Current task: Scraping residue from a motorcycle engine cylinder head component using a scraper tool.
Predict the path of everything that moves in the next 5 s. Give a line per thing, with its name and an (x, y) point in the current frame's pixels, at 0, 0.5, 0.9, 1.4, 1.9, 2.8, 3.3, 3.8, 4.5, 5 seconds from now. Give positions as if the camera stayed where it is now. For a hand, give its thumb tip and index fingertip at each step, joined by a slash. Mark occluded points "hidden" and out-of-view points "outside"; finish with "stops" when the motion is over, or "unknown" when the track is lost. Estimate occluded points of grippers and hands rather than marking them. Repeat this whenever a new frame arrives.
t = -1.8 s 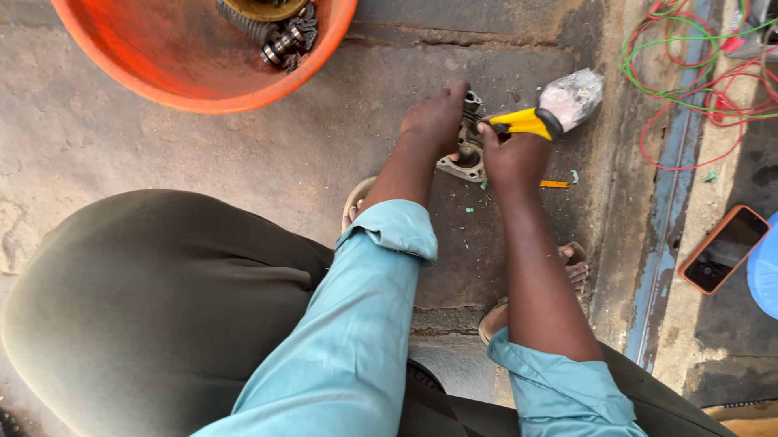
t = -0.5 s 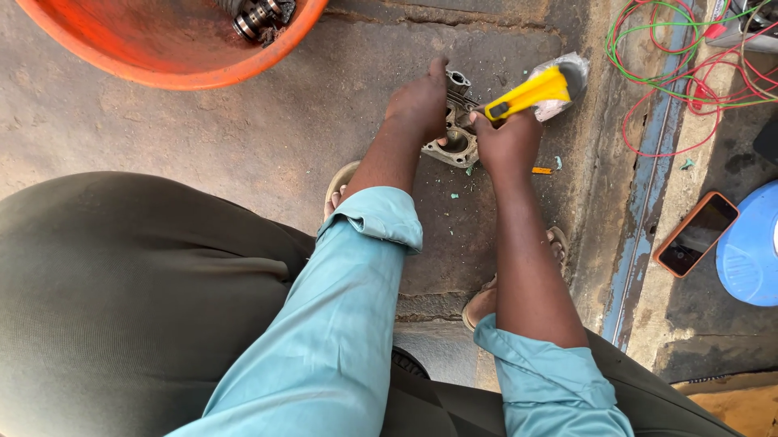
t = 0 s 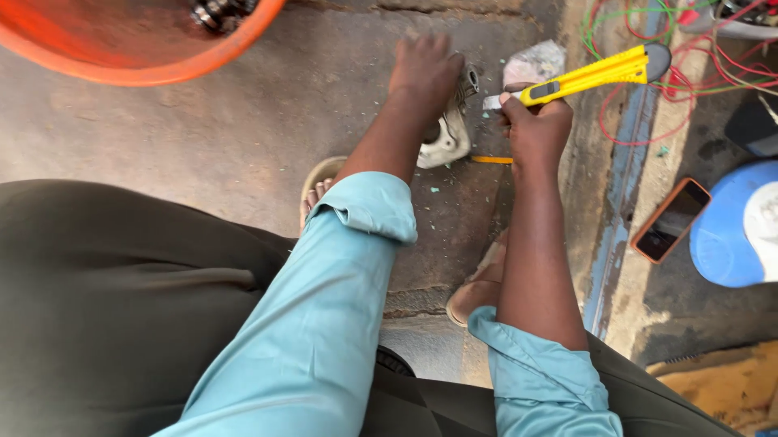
finned metal engine cylinder block: (450, 124) (436, 90) (436, 109) (441, 114) (438, 114) (436, 115) (437, 116) (436, 115) (429, 121) (429, 122)
large yellow utility knife: (586, 78) (595, 97) (575, 123) (560, 146) (546, 149) (532, 140) (554, 129) (549, 130) (609, 180) (571, 255)
left hand: (436, 102)/(458, 55) (471, 129)/(475, 59) (444, 135)/(447, 61) (445, 148)/(439, 67) (433, 150)/(440, 69) (430, 150)/(437, 71) (434, 150)/(436, 73) (431, 149)/(435, 73) (430, 153)/(428, 82) (427, 154)/(428, 80)
right hand: (503, 97)/(510, 88) (522, 97)/(528, 92) (513, 103)/(523, 92) (501, 129)/(511, 129) (492, 126)/(499, 127) (477, 131)/(487, 129) (488, 129)/(498, 126) (488, 125)/(499, 123) (589, 190)/(585, 177) (584, 238)/(548, 209)

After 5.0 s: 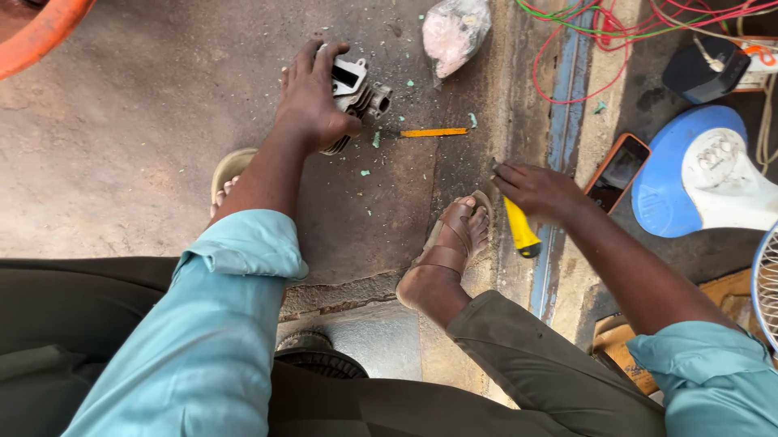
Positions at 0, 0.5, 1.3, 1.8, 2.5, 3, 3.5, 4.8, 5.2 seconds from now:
finned metal engine cylinder block: (349, 96) (349, 98) (355, 98) (352, 101) (354, 97) (349, 97) (350, 95) (363, 83) (363, 79)
large yellow utility knife: (519, 223) (538, 228) (572, 166) (579, 140) (516, 132) (490, 77) (486, 71) (500, 35) (494, 16)
left hand: (351, 134)/(341, 44) (351, 136)/(339, 48) (353, 134)/(343, 47) (353, 136)/(342, 48) (362, 133)/(349, 48) (355, 135)/(344, 46) (359, 132)/(344, 45) (375, 122)/(354, 33) (377, 118)/(351, 31)
right hand: (531, 205)/(494, 178) (531, 205)/(505, 184) (531, 175)/(529, 166) (526, 149)/(537, 145) (503, 132)/(507, 126) (425, 98)/(427, 89) (419, 87)/(427, 79) (433, 57)/(445, 58) (422, 46)/(437, 48)

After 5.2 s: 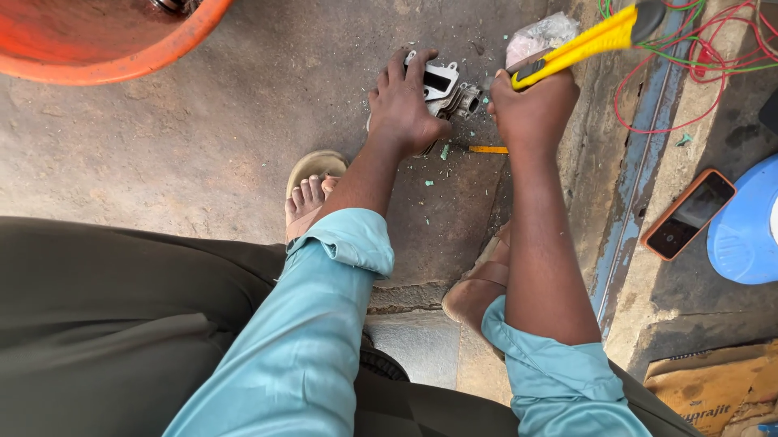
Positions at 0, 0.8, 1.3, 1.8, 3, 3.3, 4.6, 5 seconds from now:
large yellow utility knife: (579, 50) (553, 30) (556, 32) (552, 36) (560, 55) (561, 56) (558, 48) (543, 50)
right hand: (499, 73)/(515, 76) (492, 77)/(503, 78) (489, 77)/(503, 77) (489, 80)/(503, 79) (480, 87)/(491, 87) (481, 93)/(489, 92) (484, 81)/(495, 78) (478, 83)/(490, 80)

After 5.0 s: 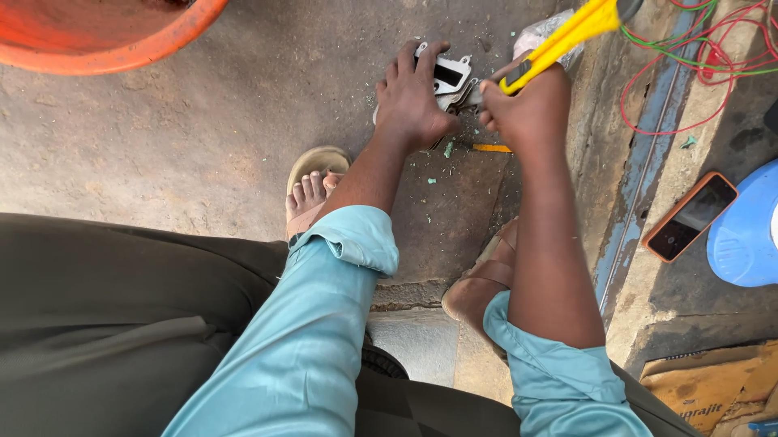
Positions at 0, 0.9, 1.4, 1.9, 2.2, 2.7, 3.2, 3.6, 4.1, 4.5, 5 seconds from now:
large yellow utility knife: (562, 42) (564, 40) (586, 41) (565, 43) (557, 42) (577, 44) (564, 48) (550, 44) (554, 47) (559, 42) (532, 72)
left hand: (447, 130)/(441, 41) (447, 131)/(440, 40) (448, 131)/(439, 41) (447, 132)/(438, 41) (447, 131)/(438, 40) (448, 131)/(438, 40) (447, 131)/(438, 41) (447, 132)/(438, 41) (447, 130)/(438, 42) (446, 147)/(432, 40) (450, 144)/(423, 42)
right hand: (493, 76)/(505, 73) (495, 81)/(503, 76) (511, 67)/(525, 66) (483, 83)/(493, 81) (479, 82)/(491, 78) (495, 73)/(508, 70) (485, 80)/(497, 77) (485, 83)/(497, 76) (484, 83)/(495, 78) (486, 75)/(495, 74) (472, 84)/(484, 81)

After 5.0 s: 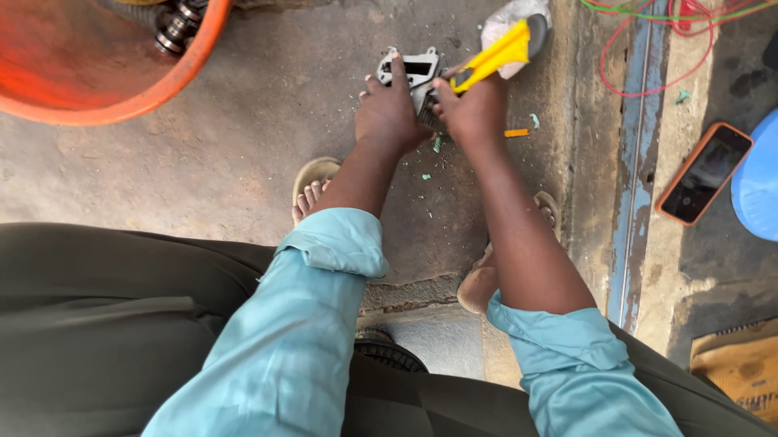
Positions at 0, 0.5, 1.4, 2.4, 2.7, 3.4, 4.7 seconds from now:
finned metal engine cylinder block: (416, 85) (418, 87) (418, 90) (422, 94) (409, 117) (396, 114) (397, 103)
large yellow utility knife: (494, 56) (562, 38) (511, 25) (538, 32) (539, 49) (501, 61) (477, 99)
left hand: (432, 139)/(390, 49) (430, 140)/(393, 47) (420, 144)/(381, 55) (403, 149)/(392, 57) (373, 136)/(404, 66) (372, 182)/(379, 58) (385, 141)/(366, 43)
right hand: (439, 79)/(451, 74) (476, 66)/(482, 62) (463, 62)/(471, 57) (479, 65)/(496, 55) (470, 86)/(481, 81) (448, 94)/(451, 88) (424, 117)/(424, 118)

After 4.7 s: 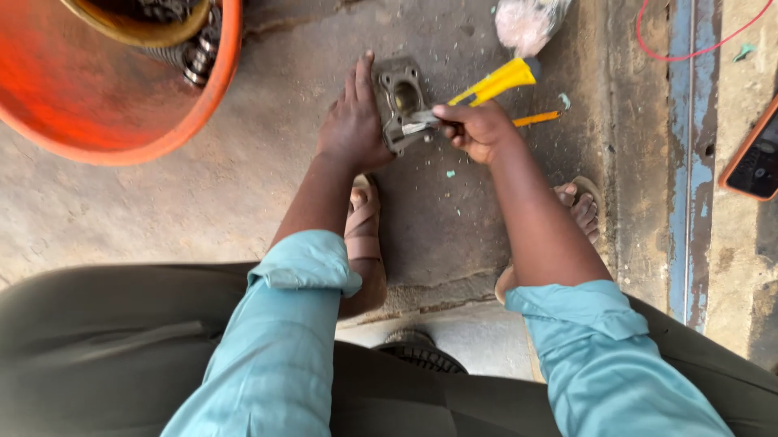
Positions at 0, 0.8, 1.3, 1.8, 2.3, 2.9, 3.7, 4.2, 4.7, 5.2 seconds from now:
finned metal engine cylinder block: (402, 104) (402, 112) (404, 115) (402, 119) (407, 120) (406, 119) (405, 117) (399, 74) (401, 45) (394, 76)
large yellow utility knife: (489, 86) (504, 25) (485, 26) (505, 53) (490, 47) (478, 45) (462, 49) (540, 21) (538, 12) (501, 34)
left hand: (397, 143)/(362, 53) (396, 147)/(364, 56) (383, 139)/(365, 63) (380, 139)/(368, 66) (383, 141)/(375, 64) (387, 145)/(370, 68) (389, 144)/(368, 65) (401, 112)/(355, 46) (421, 74)/(381, 12) (386, 113)/(380, 52)
right hand: (435, 113)/(437, 115) (435, 59)/(443, 54) (420, 69)/(426, 65) (451, 87)/(454, 85) (441, 94)/(444, 85) (438, 100)/(442, 88) (434, 117)/(440, 95) (463, 55)/(469, 46) (449, 30)/(454, 23) (425, 70)/(430, 61)

